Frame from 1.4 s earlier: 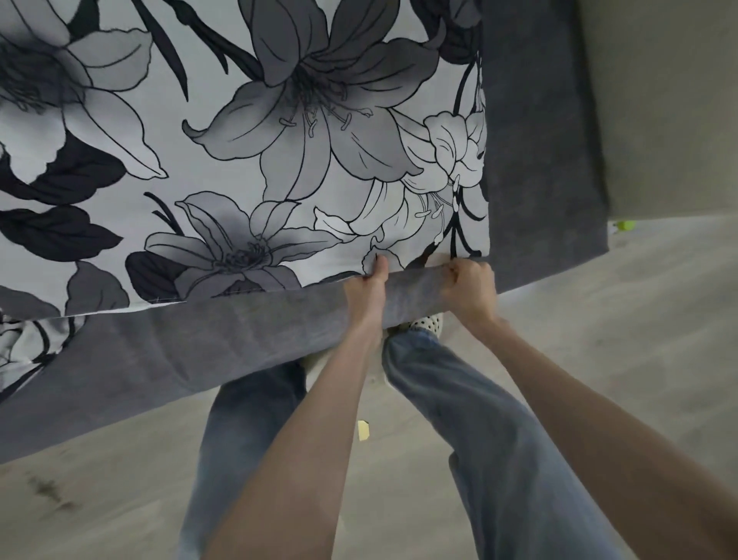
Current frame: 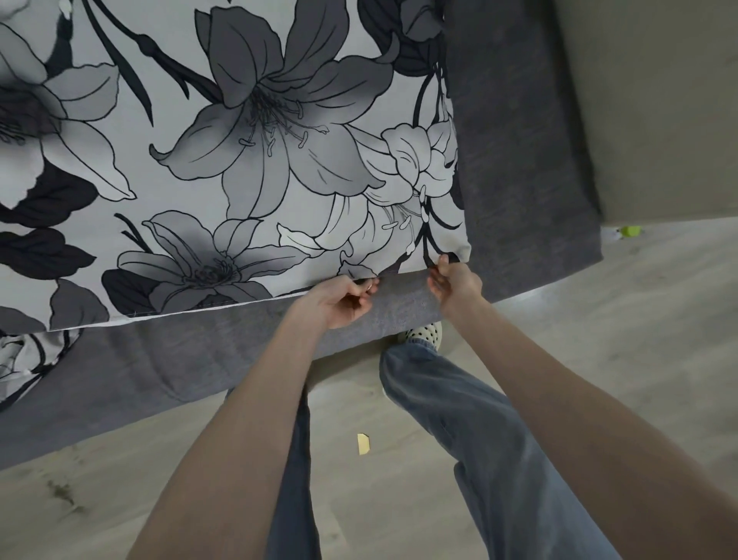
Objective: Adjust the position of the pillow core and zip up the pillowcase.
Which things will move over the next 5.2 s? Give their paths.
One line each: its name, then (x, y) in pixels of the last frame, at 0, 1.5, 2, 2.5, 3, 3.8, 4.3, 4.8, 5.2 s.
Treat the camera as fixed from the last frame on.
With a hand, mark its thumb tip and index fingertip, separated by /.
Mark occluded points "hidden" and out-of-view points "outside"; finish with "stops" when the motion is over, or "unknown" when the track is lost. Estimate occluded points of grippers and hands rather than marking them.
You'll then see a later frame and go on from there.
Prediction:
pillow in floral pillowcase: (184, 81) (158, 93) (157, 94) (168, 93) (167, 92) (172, 101) (163, 106) (169, 98) (152, 93)
left hand: (365, 298)/(375, 286) (351, 282)/(357, 286) (362, 292)/(369, 282) (360, 287)/(359, 285) (279, 295)/(273, 293) (282, 284)/(284, 281) (278, 258)/(285, 254) (325, 289)/(323, 282) (317, 273)/(320, 269)
right hand: (435, 261)/(438, 263) (356, 296)/(352, 299) (373, 286)/(362, 297) (378, 274)/(378, 275) (388, 282)/(386, 271) (317, 282)/(318, 295) (327, 296)/(326, 305) (343, 302)/(331, 297) (334, 279)/(332, 273)

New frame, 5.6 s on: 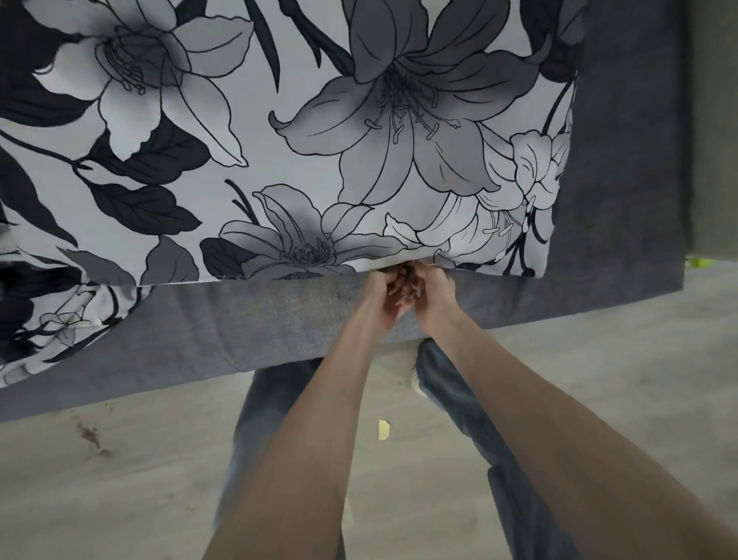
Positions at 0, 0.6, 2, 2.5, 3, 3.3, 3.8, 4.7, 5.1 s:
pillow in floral pillowcase: (277, 58) (285, 58) (285, 63) (285, 63) (262, 57) (220, 46) (186, 61) (194, 18) (281, 47)
left hand: (400, 278)/(402, 277) (305, 282)/(297, 278) (291, 274)/(288, 269) (264, 256)/(261, 254) (176, 267)/(173, 269) (130, 240)/(125, 242) (83, 260)/(72, 268) (30, 60)/outside (78, 67)/(59, 35)
right hand: (410, 274)/(412, 269) (419, 274)/(418, 270) (377, 293)/(373, 303) (324, 277)/(324, 298) (204, 280)/(207, 294) (181, 274)/(182, 296) (102, 271)/(115, 279) (159, 39)/outside (269, 34)/outside

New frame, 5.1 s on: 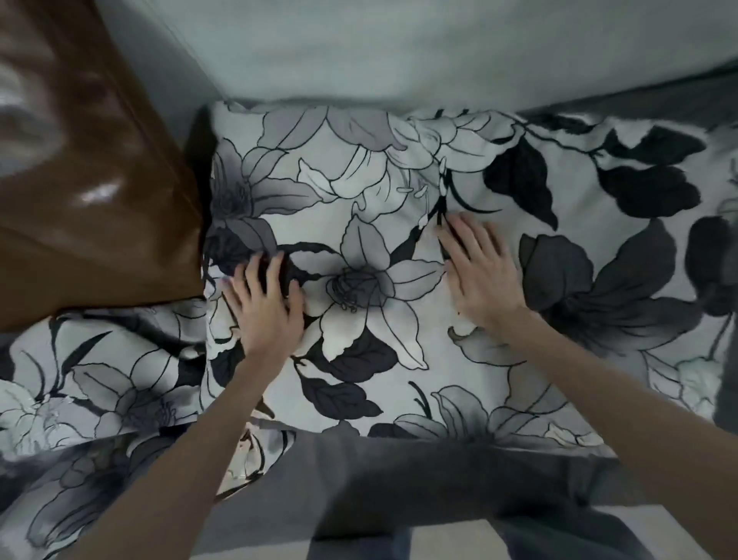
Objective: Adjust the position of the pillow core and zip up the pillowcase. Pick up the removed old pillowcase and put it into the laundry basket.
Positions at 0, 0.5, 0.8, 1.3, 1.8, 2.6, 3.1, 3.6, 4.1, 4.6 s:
pillow in floral pillowcase: (464, 271) (448, 278) (487, 273) outside (618, 4) (483, 59) (466, 77) stops
crumpled floral pillowcase: (98, 421) (98, 421) (98, 421) (98, 421) (98, 421) (98, 421) (98, 421) (159, 402) (183, 384) (141, 399)
left hand: (292, 280)/(278, 253) (368, 125)/(343, 128) (347, 73)/(313, 118) outside outside (353, 216)/(340, 170) (297, 409)/(302, 377) outside outside/(46, 534) outside/(10, 471)
right hand: (452, 259)/(444, 221) (561, 126)/(574, 139) (686, 67)/(687, 119) outside outside (587, 183)/(571, 152) (506, 316)/(489, 312) (196, 407)/(190, 410) (133, 378)/(158, 297) (23, 502)/(32, 484)

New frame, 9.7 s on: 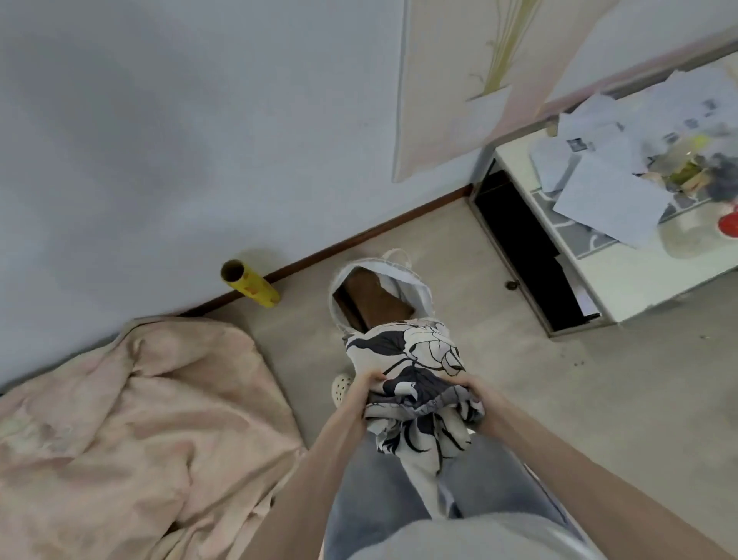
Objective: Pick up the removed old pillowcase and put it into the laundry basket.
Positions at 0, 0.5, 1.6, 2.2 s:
crumpled floral pillowcase: (415, 387) (384, 316) (375, 299) (375, 299)
grey fabric laundry basket: (381, 303) (381, 303) (373, 303) (368, 269)
left hand: (389, 378)/(389, 385) (371, 305)/(375, 310) (328, 313)/(329, 321) (328, 282)/(321, 280)
right hand: (436, 380)/(429, 382) (400, 303)/(400, 309) (420, 285)/(420, 289) (420, 261)/(421, 256)

